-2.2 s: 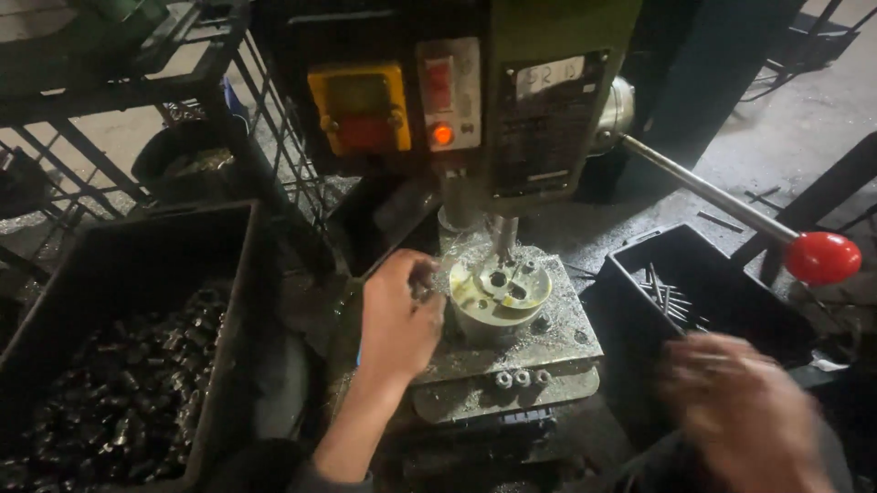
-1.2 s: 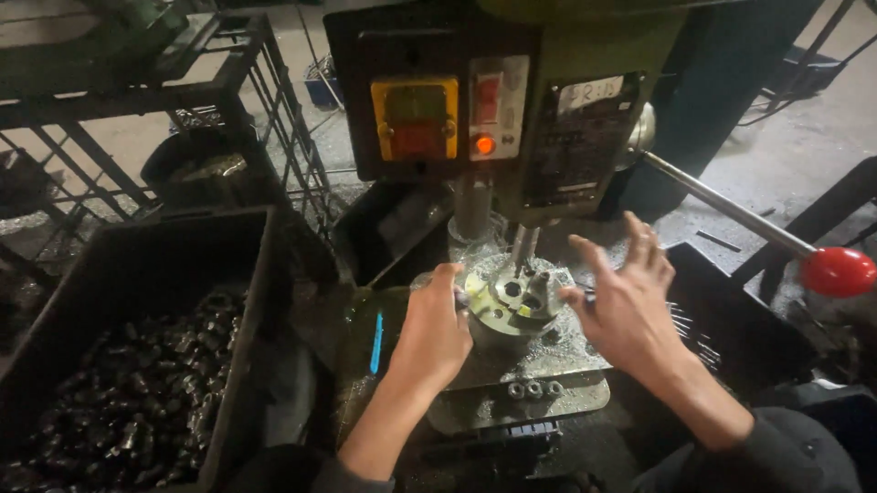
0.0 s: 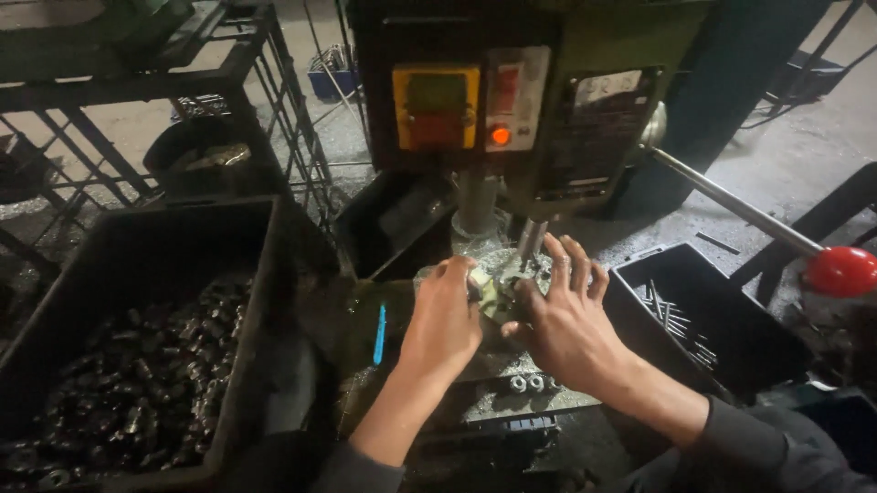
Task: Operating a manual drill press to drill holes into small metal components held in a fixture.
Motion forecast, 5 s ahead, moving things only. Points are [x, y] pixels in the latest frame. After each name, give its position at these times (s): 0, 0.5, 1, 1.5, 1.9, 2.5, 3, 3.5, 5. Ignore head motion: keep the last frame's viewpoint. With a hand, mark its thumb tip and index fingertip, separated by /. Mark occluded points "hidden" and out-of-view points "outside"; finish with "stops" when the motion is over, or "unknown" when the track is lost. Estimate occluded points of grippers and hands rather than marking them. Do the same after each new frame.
blue toothbrush: [380, 334] [380, 334] [380, 334] [380, 334] [380, 334] [380, 334] [380, 334] [380, 334] [379, 313]
small metal sleeve nut: [474, 289] [471, 287] [476, 288] [472, 289] [480, 285] [541, 271] [536, 278] [532, 285] [534, 286]
left hand: [470, 306]/[474, 266] [467, 303]/[470, 263] [470, 304]/[473, 267] [463, 305]/[469, 264] [468, 303]/[475, 261] [513, 252]/[526, 277] [510, 287]/[511, 242] [507, 291]/[511, 231] [387, 340]/[368, 323]
right hand: [503, 330]/[521, 296] [516, 315]/[517, 284] [521, 302]/[526, 287] [514, 318]/[523, 293] [505, 322]/[519, 296] [593, 319]/[600, 306] [603, 339]/[602, 329] [597, 340]/[596, 338] [591, 349]/[583, 347]

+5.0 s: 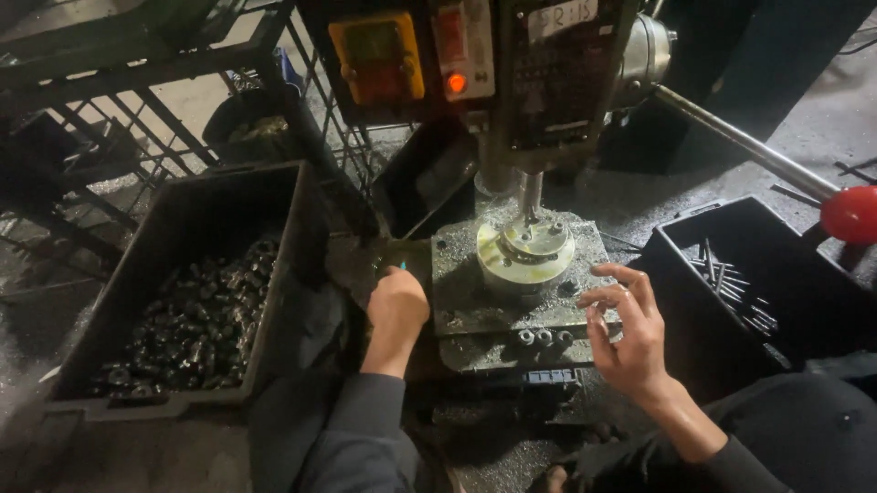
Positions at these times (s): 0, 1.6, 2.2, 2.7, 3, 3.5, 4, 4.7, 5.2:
blue toothbrush: [401, 268] [394, 264] [500, 257] [511, 270] [488, 273] [399, 269] [396, 269] hidden hidden
drill press feed handle with red knob: [754, 151] [754, 151] [705, 150] [651, 149] [748, 122] [706, 156] [674, 168] stops
left hand: [407, 293]/[391, 278] [378, 281]/[396, 299] [484, 294]/[495, 263] [507, 308]/[521, 270] [482, 313]/[485, 269] [400, 325]/[377, 274] [418, 308]/[370, 272] [401, 236]/[390, 218] [416, 240]/[419, 238]
right hand: [593, 303]/[584, 300] [856, 100]/outside unknown

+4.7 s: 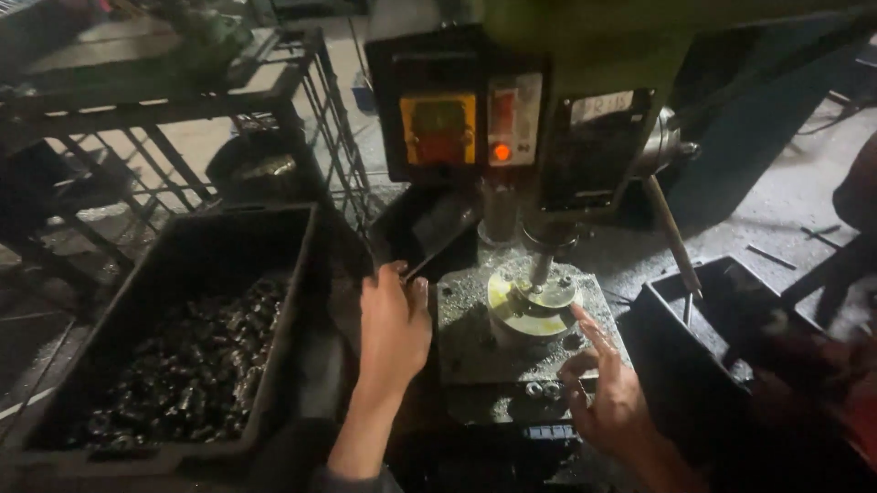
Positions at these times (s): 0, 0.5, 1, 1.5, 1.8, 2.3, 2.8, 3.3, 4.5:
left hand: [417, 286]/[405, 268] [432, 292]/[434, 289] [420, 291]/[406, 272] [224, 366]/[221, 367] [230, 379]/[226, 384] [226, 384]/[208, 386] [238, 367]/[242, 378] [232, 379]/[219, 374] [331, 305]/[330, 283]
right hand: [567, 374]/[582, 325] [558, 382]/[572, 332] [559, 387]/[571, 335] [561, 388]/[579, 331] [566, 388]/[576, 340] [571, 390]/[570, 356] [572, 390]/[570, 350] [566, 359]/[557, 315] [570, 335]/[531, 282]

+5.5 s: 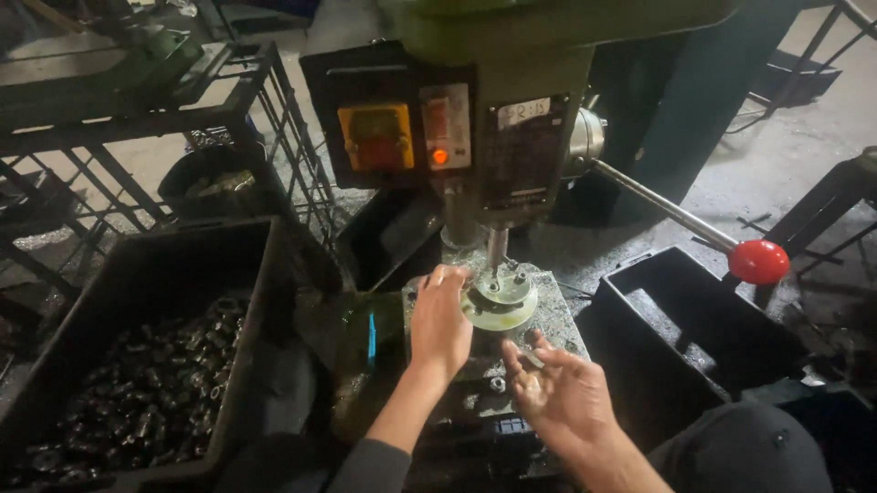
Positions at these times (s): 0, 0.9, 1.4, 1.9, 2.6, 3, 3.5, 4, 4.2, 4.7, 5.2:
small metal sleeve nut: [465, 285] [482, 288] [457, 290] [425, 292] [425, 299] [455, 293] [496, 288] stops
left hand: [440, 314]/[467, 277] [498, 298]/[487, 277] [524, 343]/[505, 312] [424, 299]/[435, 276] [437, 318]/[434, 293] [469, 302]/[473, 279] [483, 284]/[488, 261] [475, 295]/[486, 252] [482, 294]/[488, 248] stops
right hand: [534, 357]/[536, 338] [518, 366]/[525, 349] [555, 357]/[532, 370] [771, 425]/[785, 394] [537, 278]/[561, 242] [572, 322]/[569, 316] [563, 344]/[560, 337] [554, 349]/[551, 336] [551, 353]/[549, 336] [543, 362]/[539, 338] [543, 365]/[539, 341]

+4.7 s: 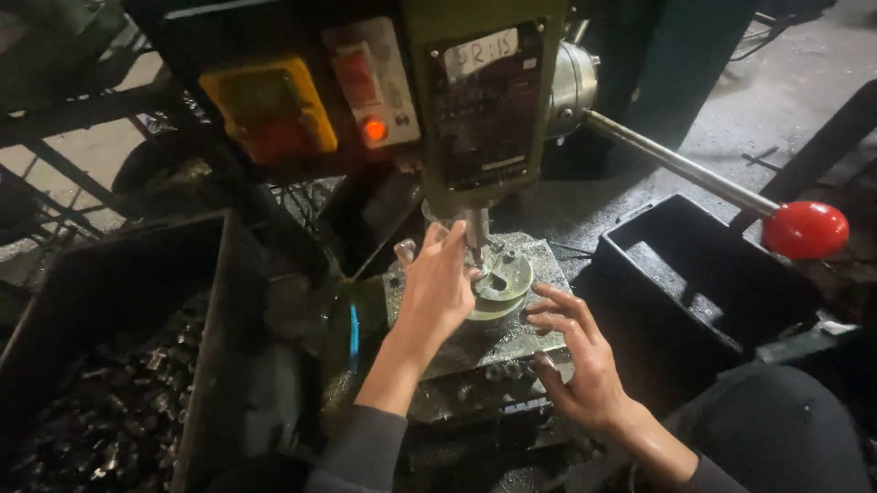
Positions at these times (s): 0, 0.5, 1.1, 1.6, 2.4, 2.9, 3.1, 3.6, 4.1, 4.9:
blue toothbrush: [354, 336] [354, 336] [354, 336] [354, 336] [354, 336] [354, 336] [354, 336] [354, 336] [353, 319] [330, 287]
left hand: [464, 275]/[468, 216] [460, 271]/[463, 219] [464, 264]/[462, 238] [466, 281]/[465, 237] [472, 272]/[483, 247] [463, 264]/[466, 266] [423, 245]/[424, 225] [348, 336]/[308, 330] [365, 355]/[336, 327] [349, 375]/[312, 314]
right hand: [537, 350]/[530, 324] [536, 354]/[530, 327] [540, 351]/[532, 331] [540, 351]/[531, 331] [541, 354]/[528, 336] [540, 348]/[529, 325] [539, 354]/[531, 334] [523, 382]/[506, 345] [539, 367]/[531, 360] [545, 360]/[537, 353]

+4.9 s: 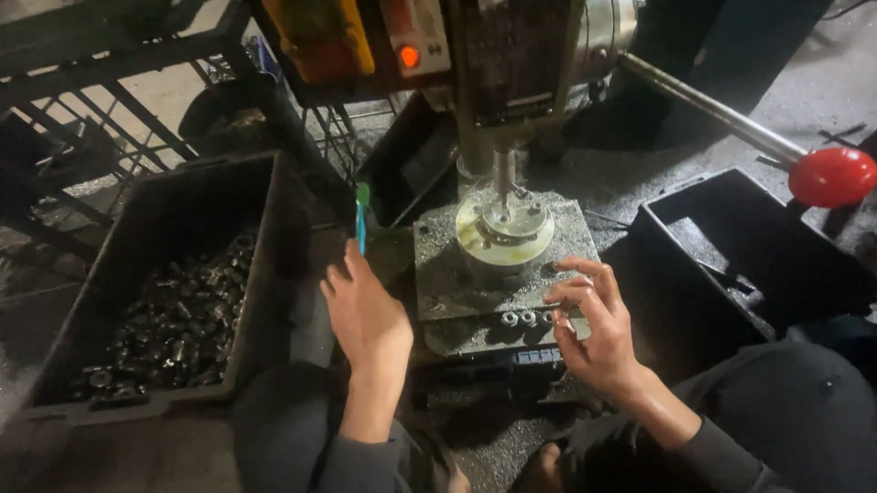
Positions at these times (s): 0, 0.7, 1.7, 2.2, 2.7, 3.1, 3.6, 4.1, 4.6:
blue toothbrush: [362, 223] [387, 243] [477, 248] [374, 232] [376, 258] [373, 256] stops
drill press feed handle with red knob: [724, 116] [724, 116] [690, 43] [678, 88] [693, 120] [627, 107] stops
left hand: [374, 304]/[345, 247] [417, 276]/[411, 287] [491, 297]/[485, 249] [397, 302]/[376, 247] [387, 303]/[361, 263] [399, 307]/[357, 266] [366, 263]/[340, 242] [205, 298]/[190, 302] [218, 323]/[215, 325]
right hand: [556, 307]/[549, 300] [837, 103]/[861, 96] [846, 192]/[868, 122] [739, 241]/[771, 190] [716, 242]/[762, 190] [634, 262]/[664, 232] [544, 317]/[537, 320] [551, 321]/[536, 316] [553, 324]/[534, 321]

